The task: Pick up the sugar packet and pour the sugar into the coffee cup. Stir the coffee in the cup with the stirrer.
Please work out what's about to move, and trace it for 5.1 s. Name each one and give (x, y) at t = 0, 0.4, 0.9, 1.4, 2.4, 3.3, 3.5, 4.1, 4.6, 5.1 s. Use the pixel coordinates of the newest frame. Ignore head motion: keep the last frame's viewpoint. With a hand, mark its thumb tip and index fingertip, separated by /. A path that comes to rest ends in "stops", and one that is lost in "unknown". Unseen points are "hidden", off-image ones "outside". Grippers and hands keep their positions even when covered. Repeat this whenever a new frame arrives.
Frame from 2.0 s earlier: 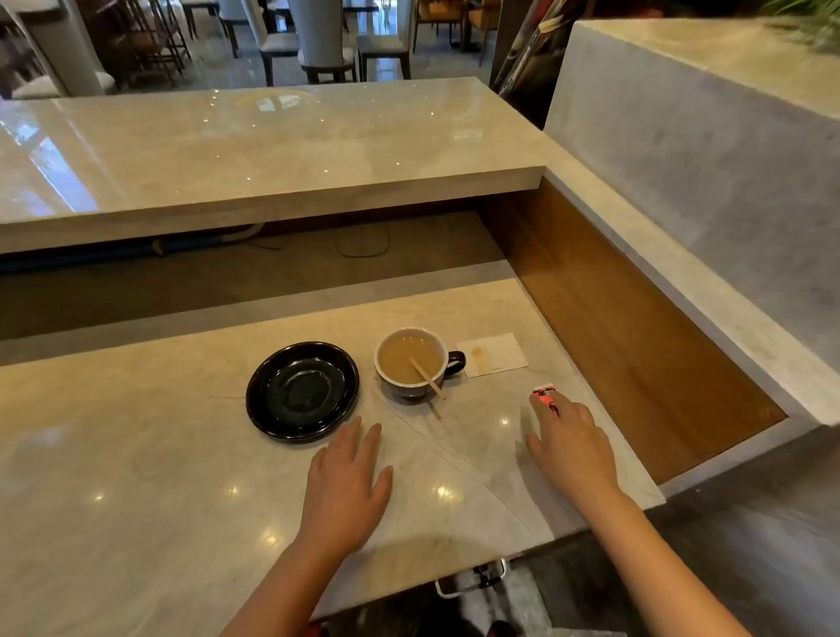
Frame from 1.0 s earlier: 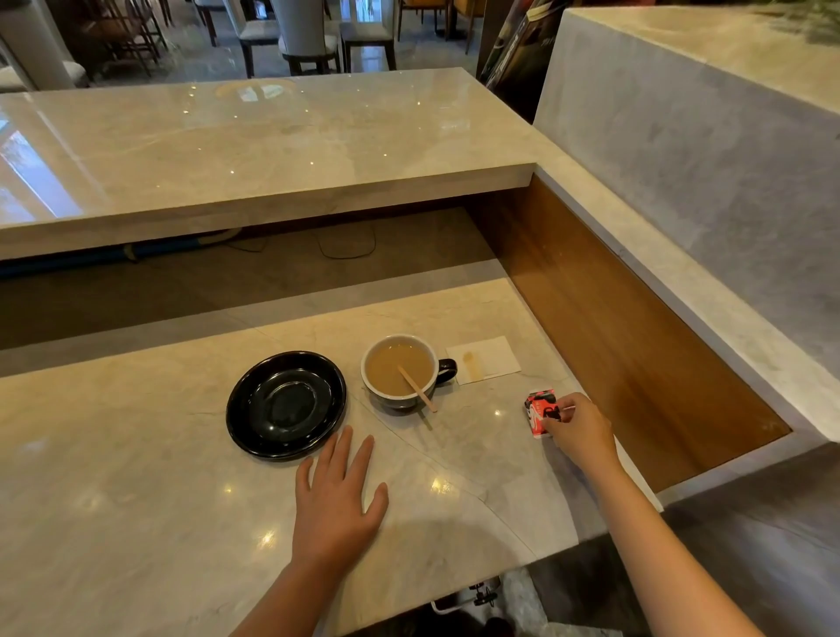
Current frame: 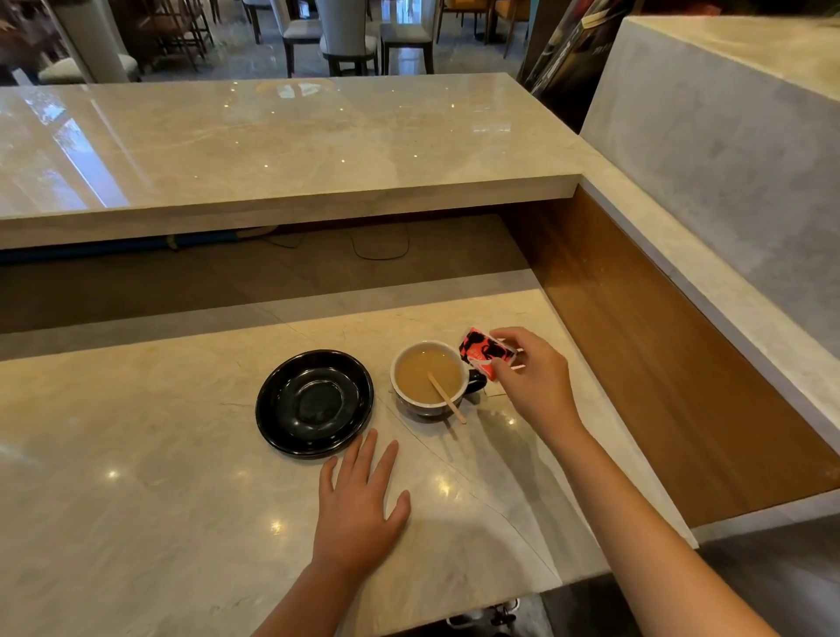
red and black sugar packet: (487, 353) (458, 355) (466, 354) (501, 364) (592, 421) stops
wooden stirrer: (446, 397) (446, 397) (446, 397) (446, 397) (446, 397) (446, 397) (442, 393) (451, 359) (462, 390) (450, 359)
right hand: (493, 359)/(491, 334) (474, 353)/(460, 333) (481, 357)/(473, 336) (506, 379)/(510, 369) (606, 424)/(615, 416) (494, 442)/(497, 399) (452, 425)/(448, 403) (469, 357)/(462, 349) (479, 380)/(471, 379) (465, 356)/(459, 354)

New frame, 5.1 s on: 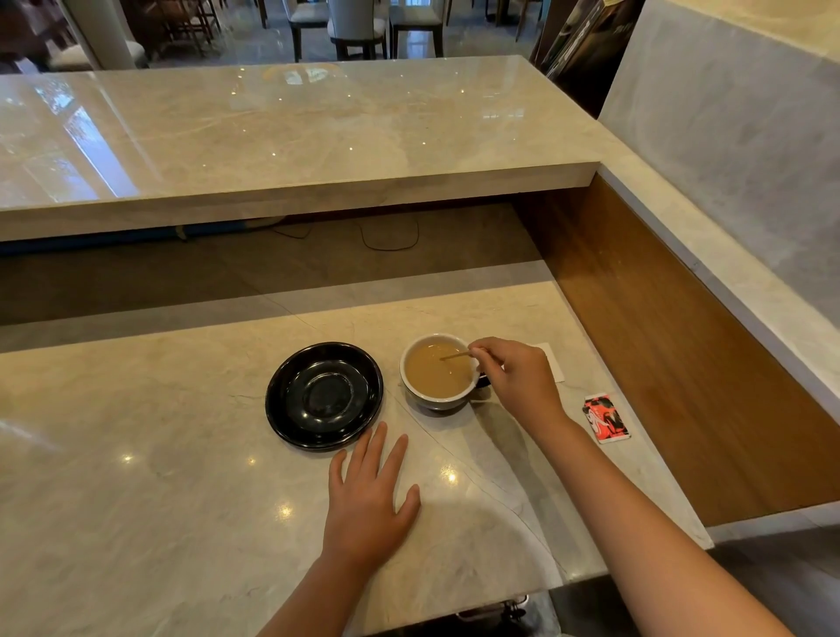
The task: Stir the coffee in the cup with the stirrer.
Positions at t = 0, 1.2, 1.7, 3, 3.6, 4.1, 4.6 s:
wooden stirrer: (461, 353) (473, 362) (447, 372) (448, 355) (467, 384) (507, 379) (551, 352)
right hand: (476, 350)/(470, 348) (482, 351)/(478, 350) (463, 358)/(455, 361) (463, 347)/(457, 346) (486, 366)/(476, 376) (552, 367)/(536, 371) (602, 355)/(585, 348)

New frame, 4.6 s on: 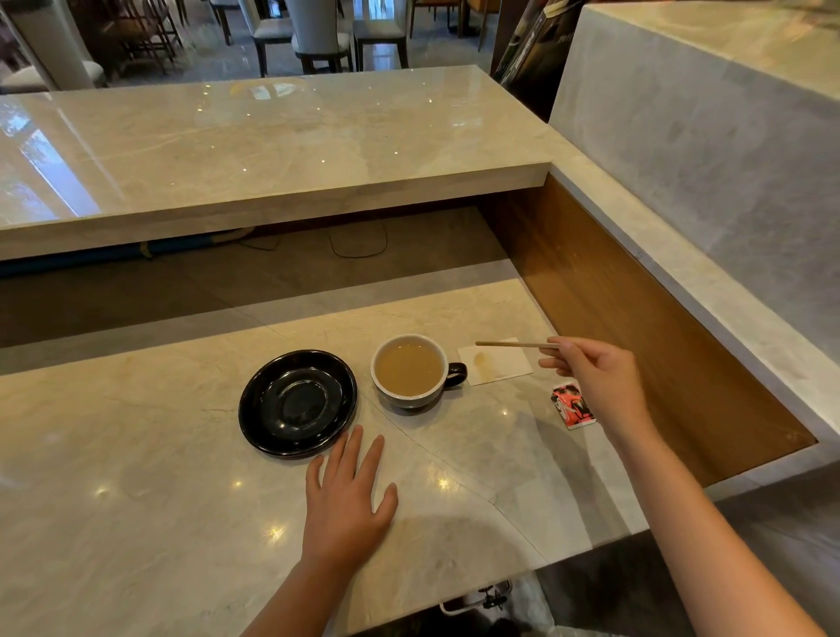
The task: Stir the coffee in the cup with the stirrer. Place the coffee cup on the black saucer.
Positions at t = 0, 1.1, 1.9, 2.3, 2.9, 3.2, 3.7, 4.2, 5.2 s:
wooden stirrer: (514, 344) (496, 382) (473, 366) stops
black and white coffee cup: (409, 372) (409, 372) (409, 372) (404, 371) (371, 357) (314, 361) (277, 382) (282, 386) (284, 388)
right hand: (561, 343)/(544, 338) (513, 439)/(508, 419) (388, 405)/(385, 326) (394, 407)/(383, 336) (361, 395)/(348, 325) (304, 402)/(288, 329) (271, 423)/(252, 354) (281, 423)/(256, 358) (293, 424)/(255, 359)

